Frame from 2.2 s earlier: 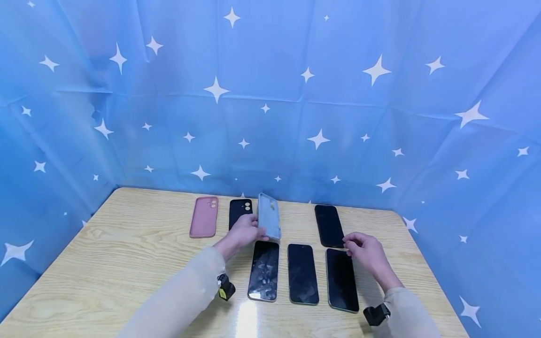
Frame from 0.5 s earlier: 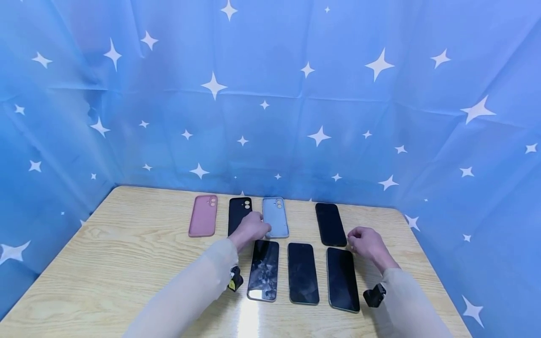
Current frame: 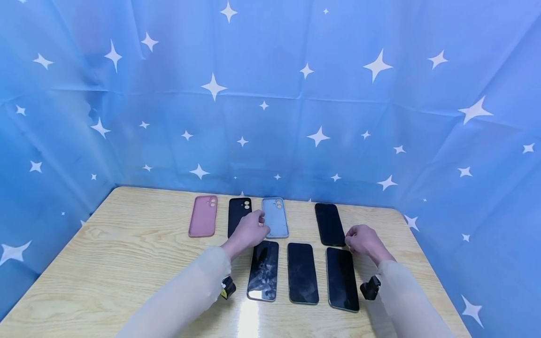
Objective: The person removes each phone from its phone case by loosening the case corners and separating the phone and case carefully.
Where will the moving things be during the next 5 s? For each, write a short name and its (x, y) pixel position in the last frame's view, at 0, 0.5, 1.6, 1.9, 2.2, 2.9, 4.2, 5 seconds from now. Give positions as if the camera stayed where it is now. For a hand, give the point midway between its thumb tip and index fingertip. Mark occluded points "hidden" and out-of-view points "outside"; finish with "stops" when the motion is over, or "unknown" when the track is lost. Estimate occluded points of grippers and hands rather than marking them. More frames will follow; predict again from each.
black-screen smartphone: (330, 224) (330, 224) (330, 224) (329, 224) (328, 221) (313, 217) (275, 222) (264, 227)
black phone case: (330, 224) (330, 224) (330, 224) (329, 224) (328, 221) (313, 217) (275, 222) (264, 227)
left hand: (272, 220) (272, 223) (270, 221) (268, 220) (267, 220) (263, 220) (269, 231) (261, 245)
right hand: (355, 241) (354, 242) (355, 238) (352, 238) (351, 234) (334, 234) (294, 245) (284, 245)

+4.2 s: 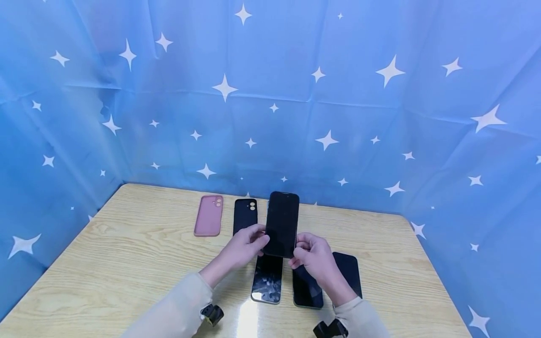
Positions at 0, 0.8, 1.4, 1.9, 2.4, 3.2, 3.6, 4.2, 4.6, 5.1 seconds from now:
black-screen smartphone: (281, 224) (270, 228) (274, 239) (274, 242) (274, 244) (275, 246) (274, 243) (268, 235) (265, 228) (261, 222)
black phone case: (281, 224) (270, 228) (274, 239) (274, 242) (274, 244) (275, 246) (274, 243) (268, 235) (265, 228) (261, 222)
left hand: (275, 233) (268, 247) (263, 259) (266, 261) (267, 261) (270, 261) (267, 258) (264, 251) (261, 246) (259, 240)
right hand: (300, 248) (290, 248) (302, 218) (302, 218) (300, 224) (300, 225) (298, 219) (291, 224) (286, 235) (279, 246)

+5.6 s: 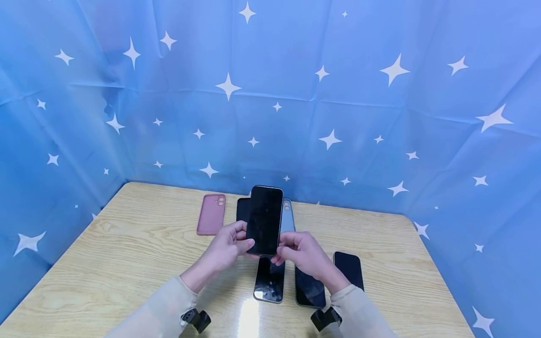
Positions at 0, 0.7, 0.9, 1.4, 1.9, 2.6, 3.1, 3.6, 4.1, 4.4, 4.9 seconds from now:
black-screen smartphone: (265, 221) (265, 219) (265, 219) (266, 218) (263, 219) (262, 220) (265, 222) (266, 223) (268, 221) (271, 218) (276, 218)
black phone case: (265, 221) (265, 219) (265, 219) (266, 218) (263, 219) (262, 220) (265, 222) (266, 223) (266, 221) (255, 216) (255, 216)
right hand: (282, 251) (281, 245) (281, 244) (281, 241) (283, 244) (284, 250) (284, 253) (283, 253) (284, 249) (287, 247) (292, 244)

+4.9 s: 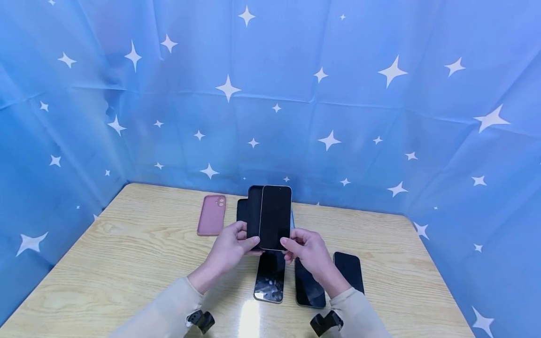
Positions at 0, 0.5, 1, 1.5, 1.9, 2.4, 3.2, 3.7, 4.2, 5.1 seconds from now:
black-screen smartphone: (276, 218) (280, 218) (282, 222) (272, 235) (262, 247) (248, 257) (237, 266) (234, 267) (234, 268) (235, 274)
black phone case: (255, 216) (254, 214) (249, 210) (238, 205) (229, 204) (224, 203) (223, 202) (226, 202) (226, 204) (230, 205)
left hand: (265, 236) (258, 231) (250, 228) (241, 223) (232, 222) (227, 220) (226, 219) (227, 221) (228, 221) (232, 224)
right hand: (292, 244) (297, 245) (299, 249) (289, 261) (276, 270) (262, 281) (249, 289) (248, 290) (250, 290) (270, 275)

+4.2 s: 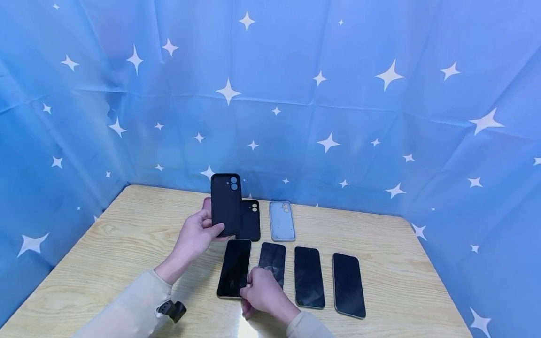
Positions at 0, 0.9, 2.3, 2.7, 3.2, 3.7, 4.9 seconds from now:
black phone case: (227, 205) (230, 206) (265, 214) (280, 215) (295, 218) (304, 217) (313, 222)
left hand: (228, 222) (232, 225) (265, 232) (283, 230) (298, 232) (306, 230) (317, 227)
right hand: (250, 291) (270, 276) (334, 251) (342, 249) (348, 248) (353, 244) (356, 245)

